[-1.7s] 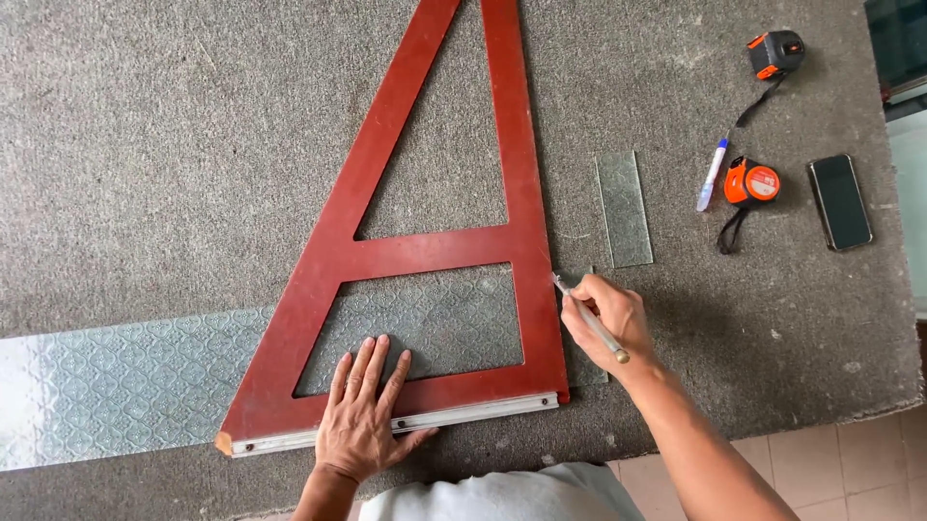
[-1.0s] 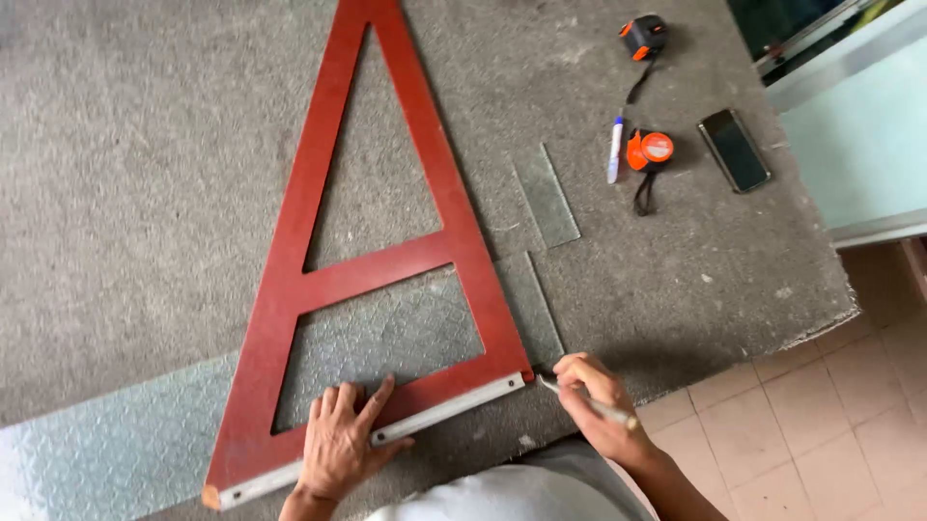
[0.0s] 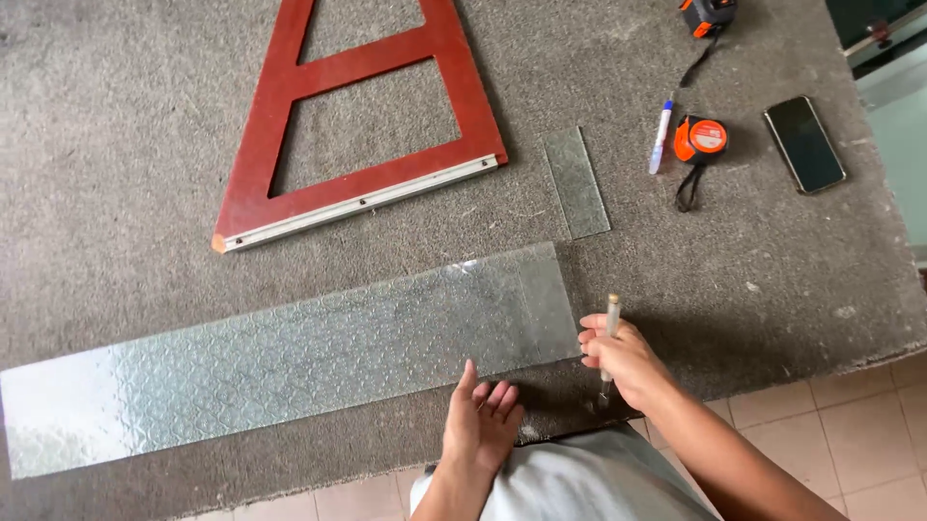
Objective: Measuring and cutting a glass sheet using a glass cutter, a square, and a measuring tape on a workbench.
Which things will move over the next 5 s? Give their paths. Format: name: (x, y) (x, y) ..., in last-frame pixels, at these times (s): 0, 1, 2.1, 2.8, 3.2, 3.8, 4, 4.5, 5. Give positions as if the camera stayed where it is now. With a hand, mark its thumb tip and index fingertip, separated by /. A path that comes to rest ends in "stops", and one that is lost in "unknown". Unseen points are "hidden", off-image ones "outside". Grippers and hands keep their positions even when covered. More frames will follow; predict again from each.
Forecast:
pen-style glass cutter: (610, 344) (625, 359) (674, 248) stops
orange tape measure: (701, 139) (701, 139) (682, 136) (690, 141) (613, 263) (490, 387) (448, 381) (353, 323) (353, 313)
white marker with blue tip: (660, 136) (660, 136) (657, 131) (719, 112) (650, 223) (525, 379) (536, 355) (582, 267) (585, 268)
small patterned glass strip: hidden (594, 287) (580, 198) stops
left hand: (463, 368)/(487, 385) (479, 375)/(491, 372) (579, 351)/(574, 349) (555, 335)/(549, 327) (548, 290)/(565, 270) (490, 404)/(482, 382) (469, 379)/(437, 384) (379, 323)/(355, 323) (381, 312)/(356, 308)
right hand: (592, 353)/(583, 327) (599, 356)/(593, 365) (664, 142)/(666, 126) (674, 151)/(709, 110) (594, 278)/(628, 235) (503, 402)/(502, 367) (511, 378)/(508, 363) (559, 269)/(566, 255) (534, 272)/(572, 244)

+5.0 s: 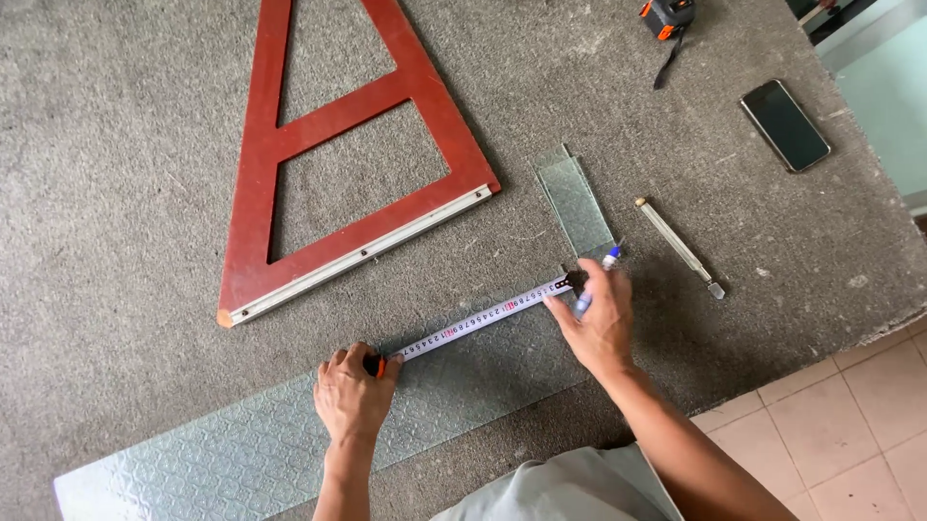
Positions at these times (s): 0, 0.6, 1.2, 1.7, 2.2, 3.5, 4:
orange tape measure: (371, 366) (376, 362) (377, 362) (377, 361) (376, 361) (408, 435) (407, 432)
white marker with blue tip: (597, 281) (609, 312) (592, 309) (589, 307) (588, 305) (628, 382) (628, 382)
left hand: (399, 360)/(372, 360) (407, 356)/(376, 358) (408, 357)/(376, 359) (408, 357)/(375, 359) (409, 357)/(375, 359) (436, 426)/(410, 432) (436, 425)/(412, 429)
right hand: (548, 294)/(581, 260) (570, 315)/(566, 307) (557, 309)/(553, 299) (555, 309)/(550, 298) (556, 308)/(549, 299) (591, 383)/(588, 371) (592, 384)/(588, 372)

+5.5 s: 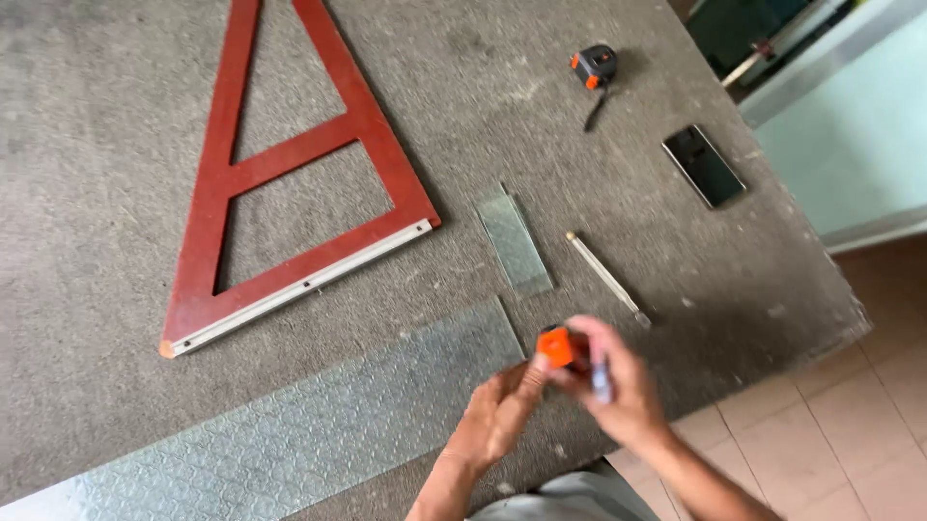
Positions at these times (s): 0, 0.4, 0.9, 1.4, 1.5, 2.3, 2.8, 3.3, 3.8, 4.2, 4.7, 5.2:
red triangular set square: (293, 153) (302, 146) (314, 193) (359, 335) (362, 335) (351, 329) (356, 325) (361, 324) (363, 323) (366, 323) (362, 323) (271, 149)
pen-style glass cutter: (607, 278) (607, 278) (607, 278) (623, 283) (624, 286) (605, 403) (587, 400) (509, 347) (496, 349) (521, 400) (590, 442) (558, 379)
orange tape measure: (558, 347) (616, 207) (626, 210) stops
white marker with blue tip: (600, 376) (623, 190) (558, 183) stops
left hand: (538, 363)/(534, 358) (395, 281)/(354, 227) (408, 324)/(379, 282) (432, 488)/(391, 422) (432, 487)/(394, 424) (438, 476)/(382, 410) (432, 475)/(380, 403) (431, 473)/(377, 399) (431, 472)/(376, 396) (431, 477)/(378, 401) (426, 484)/(413, 420) (357, 336)/(353, 346)
right hand: (553, 376)/(570, 319) (605, 223)/(608, 176) (590, 226)/(592, 207) (612, 314)/(641, 288) (619, 304)/(641, 290) (583, 421)/(571, 408) (563, 386)/(547, 395) (477, 336)/(481, 338) (471, 337)/(475, 339) (496, 383)/(504, 395) (570, 436)/(553, 427) (555, 396)/(546, 373)

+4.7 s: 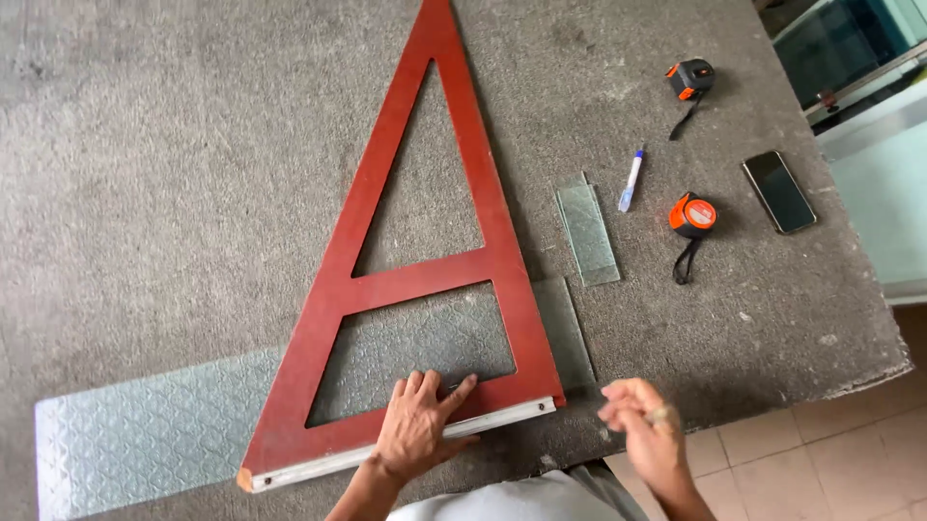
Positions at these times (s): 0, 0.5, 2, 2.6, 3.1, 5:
red triangular set square: (420, 281) (364, 99) stops
pen-style glass cutter: (642, 420) (607, 362) (638, 353) (656, 281) stops
small patterned glass strip: hidden hidden (606, 286) (590, 225) (589, 221) hidden
left hand: (477, 435)/(472, 374) (454, 275)/(448, 285) (480, 396)/(515, 401) (546, 403)/(550, 425) (616, 235)/(559, 192) (374, 506)/(352, 504)
right hand: (621, 412)/(605, 402) (605, 376)/(595, 355) (615, 339)/(611, 350) (638, 273)/(658, 275) (671, 210)/(666, 199) (427, 430)/(433, 410)

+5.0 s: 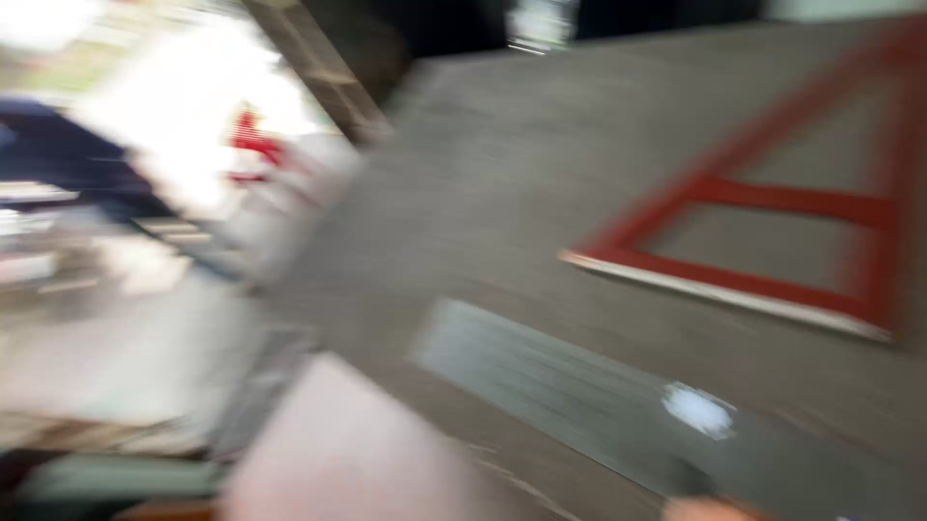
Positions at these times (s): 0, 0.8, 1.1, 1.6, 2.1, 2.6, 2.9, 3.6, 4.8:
orange tape measure: hidden (656, 417) (647, 410) (663, 415) (662, 413) (662, 414) (663, 414) (663, 411) (651, 473)
left hand: outside/(602, 508) (676, 425)/(658, 409) (668, 417)/(651, 400) (683, 420)/(664, 400) (690, 430)/(665, 404) (690, 430)/(663, 406) (689, 431)/(662, 407) (689, 429)/(663, 406) (677, 492)/(649, 471)
right hand: (672, 520)/(689, 507) (914, 520)/outside (891, 505)/outside outside (859, 513)/(864, 501) (861, 512)/(860, 499) (861, 512)/(860, 499) (867, 517)/(866, 502) outside

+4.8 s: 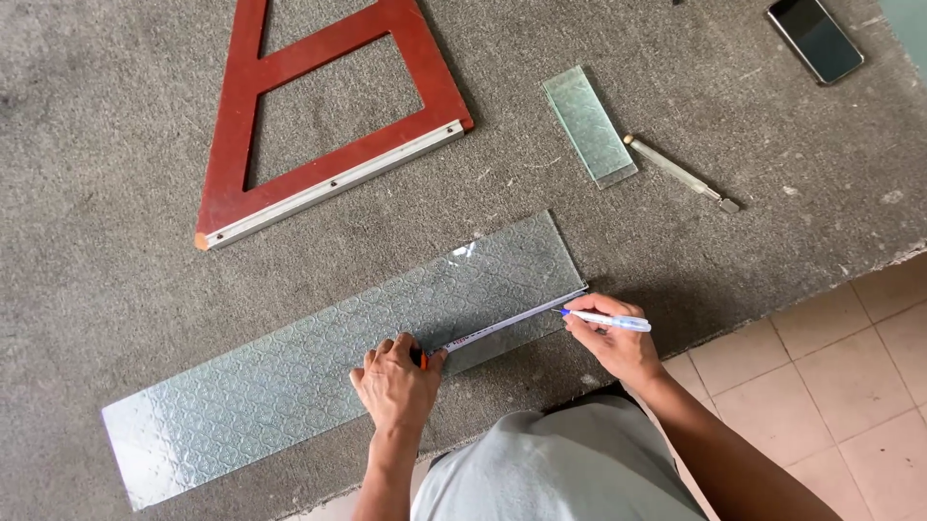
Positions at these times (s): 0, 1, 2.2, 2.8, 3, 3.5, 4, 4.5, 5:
red triangular set square: (323, 46) (323, 46) (323, 46) (323, 46) (323, 46) (327, 64) (390, 256) (383, 253) (402, 242)
pen-style glass cutter: (681, 172) (681, 172) (681, 172) (681, 172) (681, 172) (673, 176) (686, 282) (642, 361) (883, 344)
orange tape measure: (417, 357) (419, 357) (605, 286) (703, 97) (694, 112) (714, 104) stops
white marker with blue tip: (605, 318) (602, 314) (653, 305) (718, 78) (674, 79) (665, 79) stops
left hand: (443, 351)/(416, 356) (440, 356)/(418, 356) (578, 252)/(610, 268) (455, 181)/(422, 134) (396, 181)/(347, 124) (415, 207)/(379, 167) (464, 408)/(436, 354) (460, 401)/(432, 347) (471, 396)/(455, 346)
right hand: (569, 326)/(567, 314) (569, 322)/(564, 314) (614, 306)/(618, 258) (695, 105)/(716, 39) (690, 80)/(670, 61) (673, 186)/(677, 163) (686, 292)/(691, 281) (626, 370)/(621, 381) (870, 346)/(845, 339)

